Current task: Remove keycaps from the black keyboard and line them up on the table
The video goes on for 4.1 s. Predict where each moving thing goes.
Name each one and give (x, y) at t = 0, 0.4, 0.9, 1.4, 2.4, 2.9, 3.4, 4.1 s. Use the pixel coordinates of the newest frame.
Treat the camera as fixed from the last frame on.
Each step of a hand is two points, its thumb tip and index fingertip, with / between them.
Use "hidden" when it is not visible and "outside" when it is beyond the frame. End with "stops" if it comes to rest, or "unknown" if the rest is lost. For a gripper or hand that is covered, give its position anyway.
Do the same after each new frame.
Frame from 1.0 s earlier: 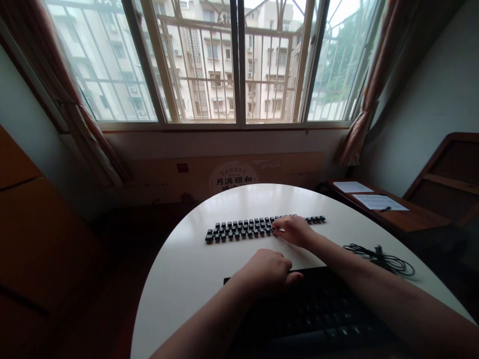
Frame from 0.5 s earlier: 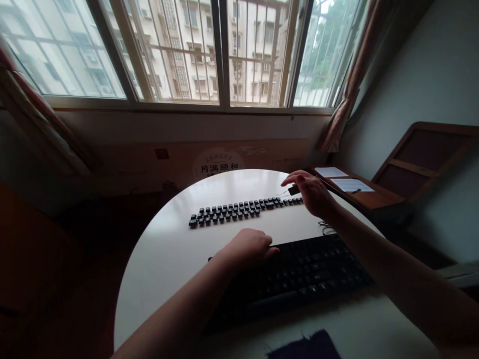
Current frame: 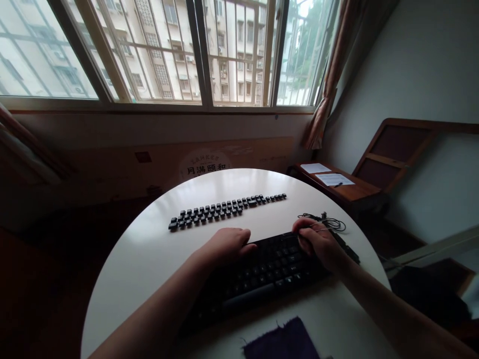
wire keycap puller: (302, 239) (292, 243) (290, 245) (290, 252) (294, 250) (293, 249) (294, 250) (306, 240)
left hand: (254, 247)/(244, 247) (255, 246)/(243, 248) (254, 246)/(243, 248) (255, 246)/(243, 248) (256, 246)/(244, 249) (275, 254)/(277, 246) (278, 256)/(278, 254) (276, 251)/(277, 249)
right hand: (297, 232)/(294, 235) (291, 244)/(289, 247) (288, 241)/(286, 245) (289, 248)/(285, 254) (293, 245)/(291, 249) (292, 244)/(290, 249) (293, 244)/(290, 249) (296, 241)/(296, 245)

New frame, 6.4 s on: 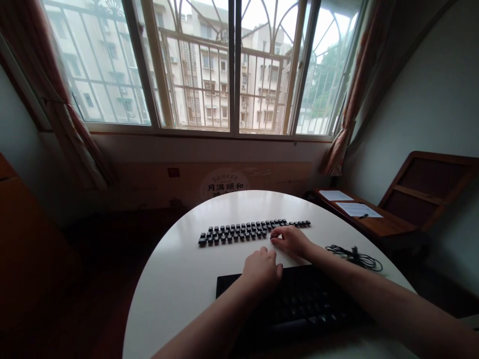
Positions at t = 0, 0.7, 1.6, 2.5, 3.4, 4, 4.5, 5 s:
wire keycap puller: hidden hidden (292, 236) (339, 269) (333, 270) stops
right hand: (274, 240)/(272, 239) (277, 240)/(274, 238) (285, 233)/(283, 237) (334, 268)/(332, 272) (330, 266)/(331, 275) (326, 266)/(328, 273) (325, 268)/(327, 280) (327, 267)/(329, 277)

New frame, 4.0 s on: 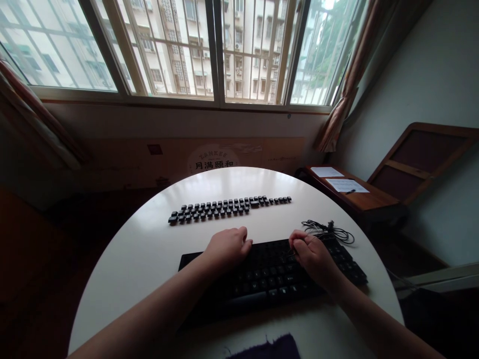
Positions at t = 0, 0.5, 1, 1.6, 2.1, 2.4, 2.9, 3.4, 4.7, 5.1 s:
wire keycap puller: (296, 247) (292, 250) (294, 249) (300, 257) (297, 263) (292, 263) (308, 250) hidden hidden hidden
black keycap: hidden hidden hidden (277, 252) (267, 250) (266, 250) hidden hidden (255, 200) (252, 212)
left hand: (251, 241)/(244, 244) (250, 241)/(244, 244) (250, 241)/(243, 244) (256, 240)/(249, 242) (268, 251)/(260, 256) (268, 251)/(260, 255) (265, 245)/(251, 252) (269, 273)/(266, 275) (249, 249)/(241, 249) (251, 249)/(242, 250)
right hand: (293, 244)/(293, 251) (290, 247)/(291, 258) (292, 246)/(293, 255) (293, 251)/(292, 261) (287, 263)/(284, 272) (284, 263)/(281, 271) (308, 242)/(296, 257) (280, 267)/(273, 266) (257, 205)/(256, 202) (255, 215)/(253, 212)

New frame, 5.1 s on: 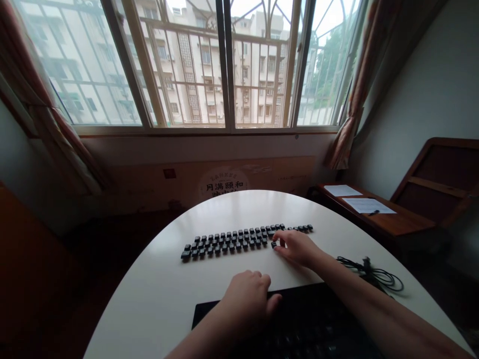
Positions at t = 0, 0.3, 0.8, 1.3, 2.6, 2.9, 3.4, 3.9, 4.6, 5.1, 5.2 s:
wire keycap puller: hidden hidden hidden hidden (335, 254) (359, 295) (349, 295) (343, 296) (358, 294) (356, 321) (353, 332)
black keycap: hidden hidden hidden hidden hidden hidden hidden hidden (335, 299) (315, 296) (307, 298)
left hand: (279, 296)/(268, 294) (278, 296)/(267, 296) (279, 296)/(267, 296) (279, 296)/(267, 296) (281, 292)/(268, 294) (281, 291)/(267, 294) (281, 292)/(266, 294) (281, 291)/(266, 295) (282, 291)/(267, 295) (296, 304)/(282, 294) (305, 318)/(290, 303)
right hand: (278, 247)/(275, 243) (277, 246)/(273, 239) (276, 243)/(272, 242) (275, 242)/(270, 240) (335, 240)/(315, 246) (352, 280)/(346, 289) (341, 280)/(342, 298) (336, 283)/(339, 304) (352, 278)/(353, 295) (343, 317)/(337, 322) (340, 333)/(332, 335)

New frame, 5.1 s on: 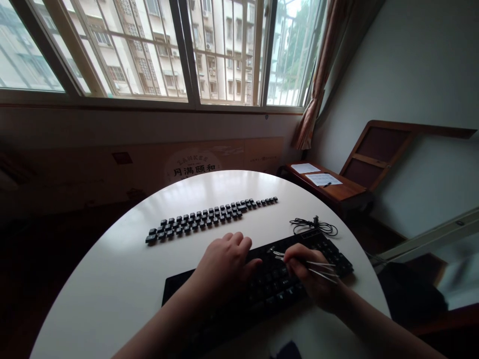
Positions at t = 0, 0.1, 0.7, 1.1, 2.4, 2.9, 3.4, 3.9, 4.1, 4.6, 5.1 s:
wire keycap puller: (299, 262) (297, 270) (298, 267) (300, 263) hidden hidden hidden hidden hidden (309, 230) (311, 241)
black keycap: (271, 252) (265, 255) (265, 256) hidden (249, 215) stops
left hand: (257, 262)/(246, 257) (263, 270)/(252, 262) (261, 263)/(253, 262) (263, 267)/(254, 267) (254, 273)/(242, 269) (254, 276)/(241, 271) (255, 276)/(242, 271) (254, 276)/(242, 271) (252, 274)/(242, 269) (251, 266)/(243, 265) (251, 264)/(253, 249)
right hand: (291, 262)/(286, 266) (287, 273)/(282, 276) (290, 266)/(287, 276) (294, 263)/(281, 264) (251, 218)/(246, 217) (249, 215)/(246, 214) (249, 214)/(246, 214) (249, 212)/(246, 212) (250, 202)/(247, 204) (307, 228)/(300, 227) (305, 236)/(304, 244)

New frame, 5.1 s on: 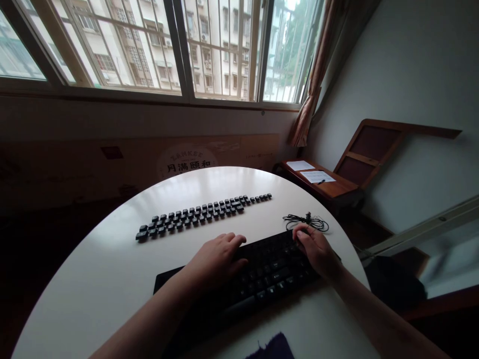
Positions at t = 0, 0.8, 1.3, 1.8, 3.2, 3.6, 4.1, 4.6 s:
wire keycap puller: (302, 237) (300, 244) (301, 241) (314, 241) (275, 282) (292, 261) hidden hidden
black keycap: hidden hidden hidden (288, 235) (259, 272) (252, 264) hidden hidden
left hand: (243, 261)/(245, 246) (244, 261)/(245, 249) (244, 261)/(245, 249) (241, 262)/(244, 252) (261, 276)/(248, 285) (252, 275)/(247, 282) (252, 281)/(250, 285) (269, 296)/(264, 304)
right hand: (296, 233)/(296, 240) (291, 241)/(291, 250) (296, 235)/(298, 245) (304, 236)/(301, 244) (291, 304)/(282, 306) (304, 281)/(297, 285) (294, 283)/(281, 284) (277, 300)/(272, 293)

